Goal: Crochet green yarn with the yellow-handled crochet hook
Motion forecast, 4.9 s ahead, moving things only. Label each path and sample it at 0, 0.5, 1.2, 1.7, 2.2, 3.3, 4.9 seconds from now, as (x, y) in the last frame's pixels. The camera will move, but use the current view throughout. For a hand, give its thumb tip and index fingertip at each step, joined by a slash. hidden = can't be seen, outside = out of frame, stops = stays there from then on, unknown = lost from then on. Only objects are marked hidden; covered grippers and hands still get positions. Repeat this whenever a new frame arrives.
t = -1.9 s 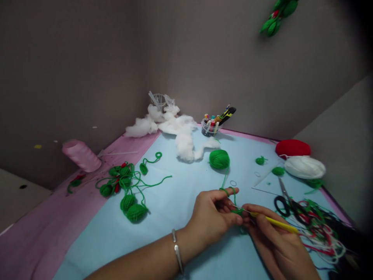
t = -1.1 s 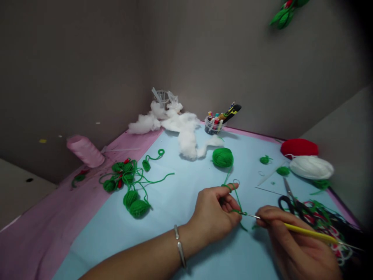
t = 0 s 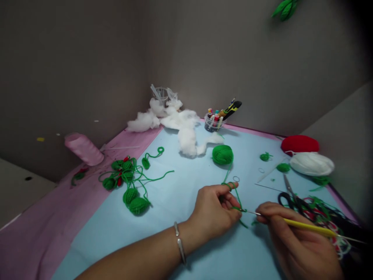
yellow-handled crochet hook: (293, 223) (292, 222) (292, 222) (291, 222) (273, 259) hidden (298, 226)
green yarn crochet piece: (240, 209) (241, 210) (240, 209) (241, 209) (234, 203) (234, 205) (244, 211)
left hand: (242, 218)/(244, 192) (241, 216)/(245, 196) (239, 215)/(243, 191) (238, 216)/(246, 200) (234, 211)/(237, 186) (228, 210)/(242, 201) (268, 233)/(237, 179)
right hand: (268, 213)/(262, 211) (268, 214)/(261, 214) (265, 212)/(261, 212) (267, 212)/(261, 214) (256, 232)/(239, 225) unknown

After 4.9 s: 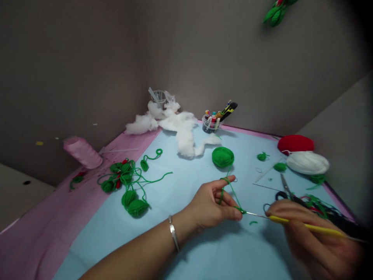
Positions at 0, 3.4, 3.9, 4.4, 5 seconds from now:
yellow-handled crochet hook: (293, 224) hidden (281, 221) (263, 209) (272, 211)
green yarn crochet piece: (241, 211) (232, 200) (232, 200) (235, 203) (235, 202)
left hand: (263, 231)/(234, 180) (246, 217)/(226, 171) (239, 211)/(233, 184) (250, 225)/(235, 182) (248, 216)/(234, 183)

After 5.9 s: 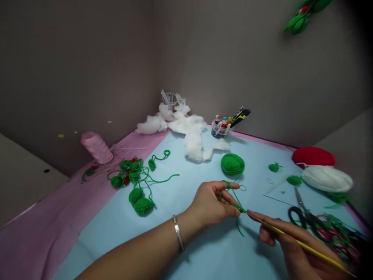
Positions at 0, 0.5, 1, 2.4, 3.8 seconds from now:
yellow-handled crochet hook: (283, 233) (289, 237) (296, 241) (294, 238) (285, 225)
green yarn crochet piece: (241, 211) (246, 216) (248, 216) stops
left hand: (254, 224)/(244, 190) (269, 235)/(235, 186) (260, 233)/(238, 186) (257, 225)/(245, 189) (267, 233)/(252, 199)

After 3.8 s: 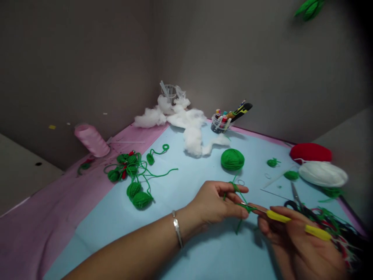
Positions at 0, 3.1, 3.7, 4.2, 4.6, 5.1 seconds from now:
yellow-handled crochet hook: (282, 219) (281, 230) (281, 229) (274, 225) (275, 214) (295, 228)
green yarn crochet piece: (248, 209) (246, 211) (244, 212) (252, 218) (248, 209) (247, 211)
left hand: (266, 227)/(251, 194) (257, 218)/(249, 188) (252, 220)/(251, 203) (273, 239)/(257, 205) (269, 223)/(251, 199) (263, 222)/(252, 198)
right hand: (286, 215)/(273, 211) (294, 245)/(283, 234) (298, 247)/(284, 235) (273, 223)/(263, 217) (283, 210)/(265, 208) (303, 228)/(285, 220)

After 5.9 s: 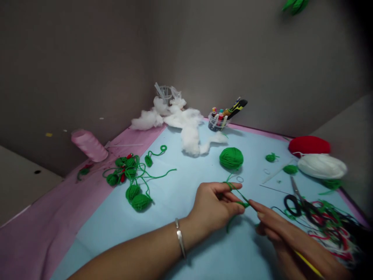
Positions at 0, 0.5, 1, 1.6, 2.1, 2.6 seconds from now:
yellow-handled crochet hook: (280, 237) (290, 225) (291, 226) (272, 238) (265, 236) (269, 236)
green yarn crochet piece: (244, 205) (246, 207) (244, 207) (238, 200) (236, 198) (248, 206)
left hand: (257, 215)/(247, 189) (264, 213)/(249, 189) (248, 208)/(249, 188) (234, 203)/(245, 193) (238, 201)/(235, 184) (259, 214)/(248, 193)
right hand: (262, 233)/(250, 215) (290, 223)/(278, 213) (294, 227)/(282, 216) (260, 229)/(245, 216) (261, 233)/(237, 216) (269, 238)/(251, 220)

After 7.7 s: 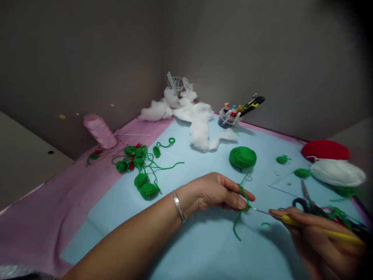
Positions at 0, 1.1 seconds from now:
yellow-handled crochet hook: (297, 223) (287, 217)
left hand: (253, 210)/(255, 201) (278, 220)/(256, 183)
right hand: (297, 222)/(288, 217) (283, 216)/(272, 208)

